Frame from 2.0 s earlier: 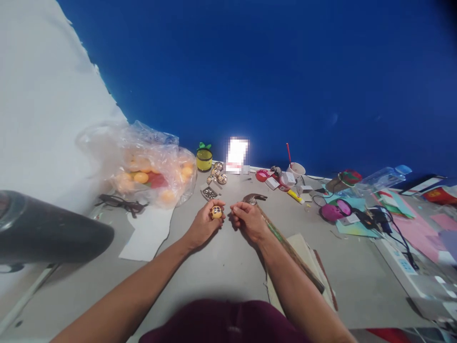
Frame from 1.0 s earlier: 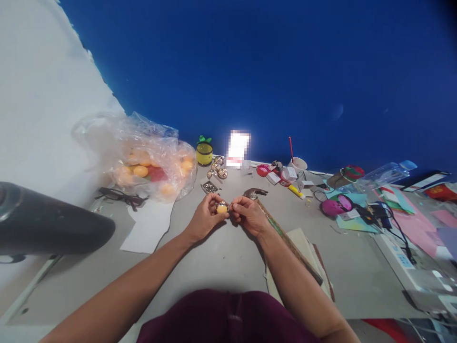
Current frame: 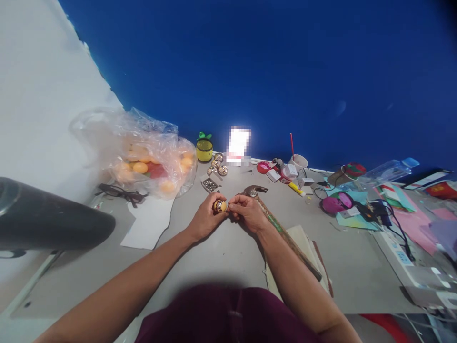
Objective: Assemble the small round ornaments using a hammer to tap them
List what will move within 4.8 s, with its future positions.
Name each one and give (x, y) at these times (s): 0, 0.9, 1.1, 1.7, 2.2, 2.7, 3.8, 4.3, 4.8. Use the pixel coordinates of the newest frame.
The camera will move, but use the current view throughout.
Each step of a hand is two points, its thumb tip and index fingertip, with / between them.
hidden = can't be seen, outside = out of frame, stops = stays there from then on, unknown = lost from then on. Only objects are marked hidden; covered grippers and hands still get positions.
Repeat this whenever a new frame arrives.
left hand: (230, 212)/(225, 202) (230, 212)/(229, 207) (230, 212)/(230, 208) (226, 213)/(228, 211) (225, 214)/(228, 212) (230, 214)/(230, 205) (223, 205)/(222, 195) (222, 210)/(225, 201) (224, 211)/(226, 203)
right hand: (228, 206)/(230, 205) (226, 208)/(228, 208) (225, 209)/(228, 209) (224, 211)/(227, 212) (227, 211)/(227, 212) (225, 208)/(229, 209) (249, 199)/(252, 191) (242, 200)/(243, 194) (242, 201)/(242, 197)

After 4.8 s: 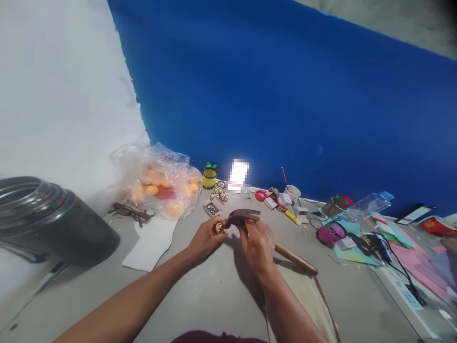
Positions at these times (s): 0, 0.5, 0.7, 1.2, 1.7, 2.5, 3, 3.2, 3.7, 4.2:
claw hammer with wooden handle: (273, 245) (275, 247) (274, 245) (271, 237) (273, 243) (273, 242) (282, 243) (283, 251) (282, 252) (279, 253)
right hand: (242, 224)/(241, 220) (246, 223)/(245, 219) (247, 222)/(247, 219) (247, 223)/(247, 220) (246, 224)/(245, 221) (248, 223)/(246, 219) (258, 220)/(257, 212) (257, 221)/(256, 213) (252, 220)/(252, 216) (243, 220)/(241, 221)

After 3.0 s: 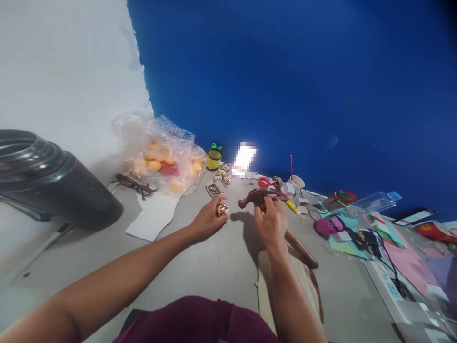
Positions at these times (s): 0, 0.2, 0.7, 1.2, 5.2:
claw hammer with wooden handle: (283, 230) (283, 238) (286, 239) (281, 239) hidden
left hand: (226, 218)/(228, 201) (226, 218)/(228, 204) (228, 217)/(228, 208) (222, 221)/(227, 215) unknown
right hand: (259, 206)/(259, 198) (258, 207)/(257, 199) (253, 206)/(253, 202) (244, 205)/(242, 206) unknown

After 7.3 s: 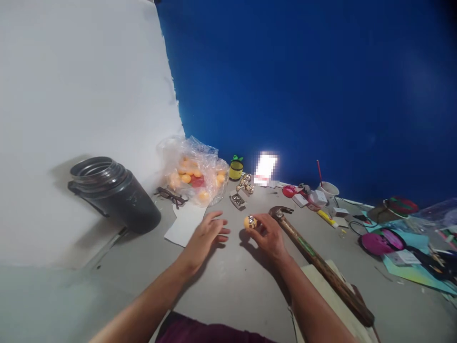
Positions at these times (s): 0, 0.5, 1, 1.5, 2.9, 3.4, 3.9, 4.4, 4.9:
small round yellow ornament with metal cap: (251, 222) (240, 206) (238, 210) (240, 211) (243, 218) (243, 217) hidden hidden hidden
claw hammer with wooden handle: (314, 257) (314, 257) (319, 259) (311, 248) (307, 245) (304, 248) (316, 253) stops
left hand: (223, 220)/(222, 217) (241, 201)/(245, 202) (237, 201)/(242, 203) (240, 204)/(245, 203) (243, 201)/(252, 212) (242, 202)/(250, 209) (239, 203)/(238, 205) (238, 197)/(238, 203) (242, 198)/(239, 200)
right hand: (248, 227)/(248, 219) (258, 218)/(256, 219) (281, 216)/(285, 217) (280, 220)/(280, 218) (270, 219)/(270, 220) (271, 221)/(271, 217) (283, 219)/(284, 214) (282, 216)/(283, 210) (278, 216)/(278, 212)

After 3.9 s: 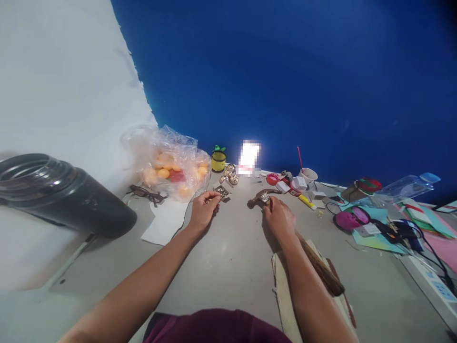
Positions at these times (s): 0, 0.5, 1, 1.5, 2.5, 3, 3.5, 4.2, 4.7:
left hand: (222, 197)/(221, 198) (221, 190)/(222, 195) (225, 190)/(222, 193) (224, 190)/(223, 191) (235, 207)/(230, 207) (235, 207)/(232, 198) (238, 212)/(236, 199) (236, 214)/(232, 205) (237, 214)/(239, 208)
right hand: (267, 208)/(268, 202) (265, 205)/(267, 199) (262, 205)/(262, 201) (264, 203)/(262, 200) (233, 207)/(233, 209) (242, 203)/(244, 203) (243, 204)/(245, 205) (237, 209)/(240, 209) (233, 212)/(236, 212)

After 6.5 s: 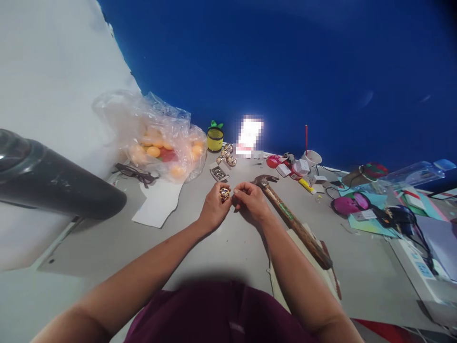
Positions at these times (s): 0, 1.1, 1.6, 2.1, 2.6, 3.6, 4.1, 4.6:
small round yellow ornament with metal cap: (224, 193) (227, 192) (228, 193) (228, 192) (229, 193) (234, 187) (230, 189) (227, 188)
left hand: (230, 198)/(229, 188) (230, 191)/(234, 181) (230, 190)/(233, 178) (229, 186)/(233, 178) (230, 187)/(234, 180) (231, 187)/(235, 180) (229, 184)/(233, 180) (225, 181)/(230, 180)
right hand: (231, 191)/(235, 193) (225, 195)/(225, 190) (225, 197)/(223, 188) (226, 196)/(223, 188) (227, 195)/(225, 190) (237, 182)/(233, 187) (230, 189)/(230, 187) (227, 194)/(227, 188)

